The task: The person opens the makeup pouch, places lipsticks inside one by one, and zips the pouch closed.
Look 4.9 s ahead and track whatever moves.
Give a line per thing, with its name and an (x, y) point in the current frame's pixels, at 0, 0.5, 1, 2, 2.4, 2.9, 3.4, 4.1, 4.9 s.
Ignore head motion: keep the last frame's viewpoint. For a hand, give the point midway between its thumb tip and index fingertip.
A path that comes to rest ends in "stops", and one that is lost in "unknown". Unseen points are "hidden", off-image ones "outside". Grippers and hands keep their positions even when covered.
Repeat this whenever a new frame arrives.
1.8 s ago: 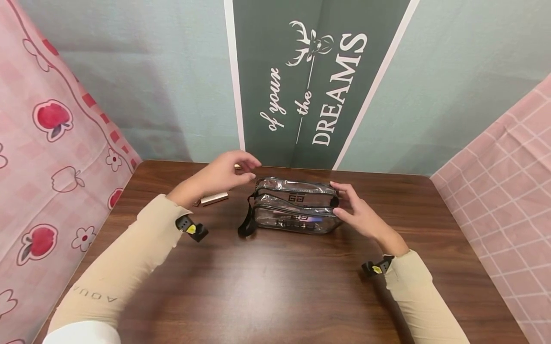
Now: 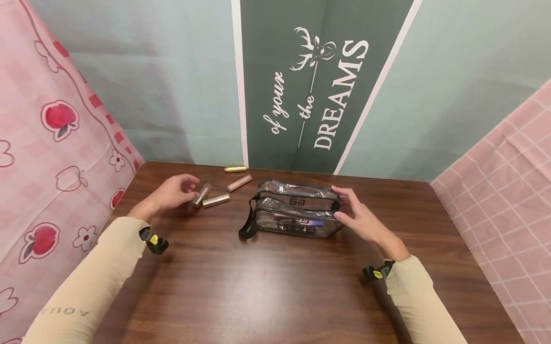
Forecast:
silver lipstick with clear cap: (202, 195) (203, 194) (204, 195) (204, 194) (204, 194) (201, 189) (202, 184) (216, 170) (262, 174)
left hand: (200, 189) (201, 198) (201, 201) (202, 201) (202, 201) (198, 196) (199, 189) (213, 174) (260, 177)

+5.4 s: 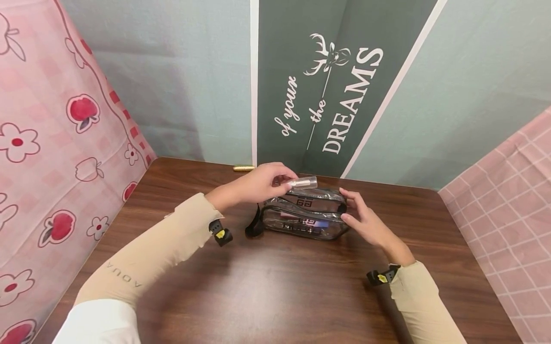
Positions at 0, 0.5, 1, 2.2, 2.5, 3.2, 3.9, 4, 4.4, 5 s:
silver lipstick with clear cap: (302, 183) (308, 193) (310, 198) hidden hidden hidden hidden hidden hidden hidden
left hand: (299, 185) (307, 194) (311, 198) (304, 186) (286, 177) (238, 173) (225, 196) stops

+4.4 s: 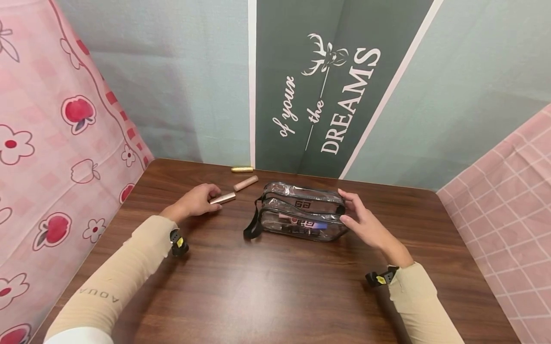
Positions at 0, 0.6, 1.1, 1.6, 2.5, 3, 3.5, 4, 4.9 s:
metallic rose-gold lipstick: (223, 198) (223, 197) (222, 193) (227, 185) (272, 184) (295, 189) (310, 193) (313, 197) hidden
left hand: (223, 201) (222, 201) (221, 198) (226, 188) (272, 189) (296, 192) (313, 194) (316, 198) (317, 199)

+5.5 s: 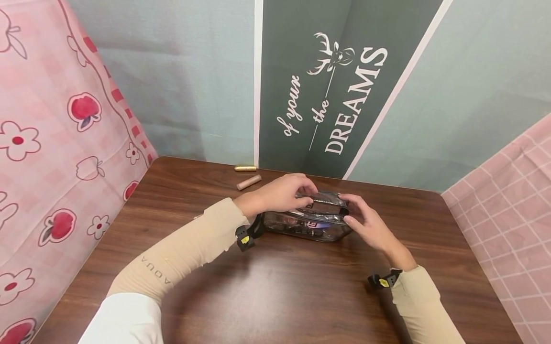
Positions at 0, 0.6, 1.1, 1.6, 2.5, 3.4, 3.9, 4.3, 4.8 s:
matte pink-beige lipstick: (250, 182) (250, 182) (250, 182) (249, 182) (250, 182) (249, 180) (242, 174) (242, 172) (250, 167)
left hand: (320, 198) (274, 160) (248, 176) (246, 184) (248, 186) (246, 183) (239, 177) (236, 174) (245, 169)

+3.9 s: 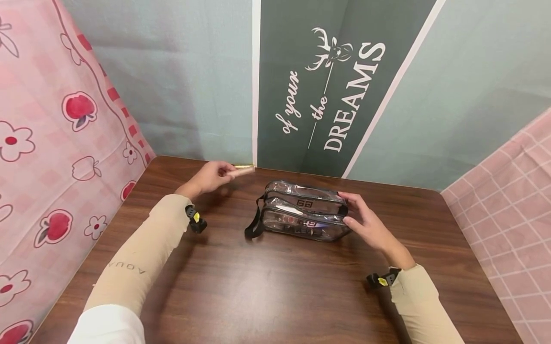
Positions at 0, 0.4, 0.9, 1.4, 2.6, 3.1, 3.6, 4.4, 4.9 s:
matte pink-beige lipstick: (241, 172) (240, 170) (248, 165) (267, 167) (309, 188) (315, 195) (314, 195) hidden hidden
left hand: (238, 175) (235, 173) (243, 167) (262, 170) (304, 190) (312, 196) (312, 196) (314, 192) (300, 179)

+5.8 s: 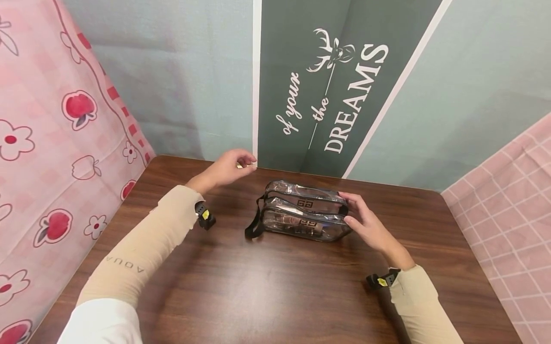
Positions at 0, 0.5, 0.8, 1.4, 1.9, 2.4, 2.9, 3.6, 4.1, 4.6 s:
slim shiny gold lipstick: (244, 166) (244, 166) (245, 167) (246, 167) (247, 170) (247, 171) (248, 164) (267, 162) (286, 170) (303, 188)
left hand: (259, 166) (246, 166) (239, 166) (245, 168) (245, 173) (246, 172) (246, 166) (265, 164) (285, 172) (302, 189)

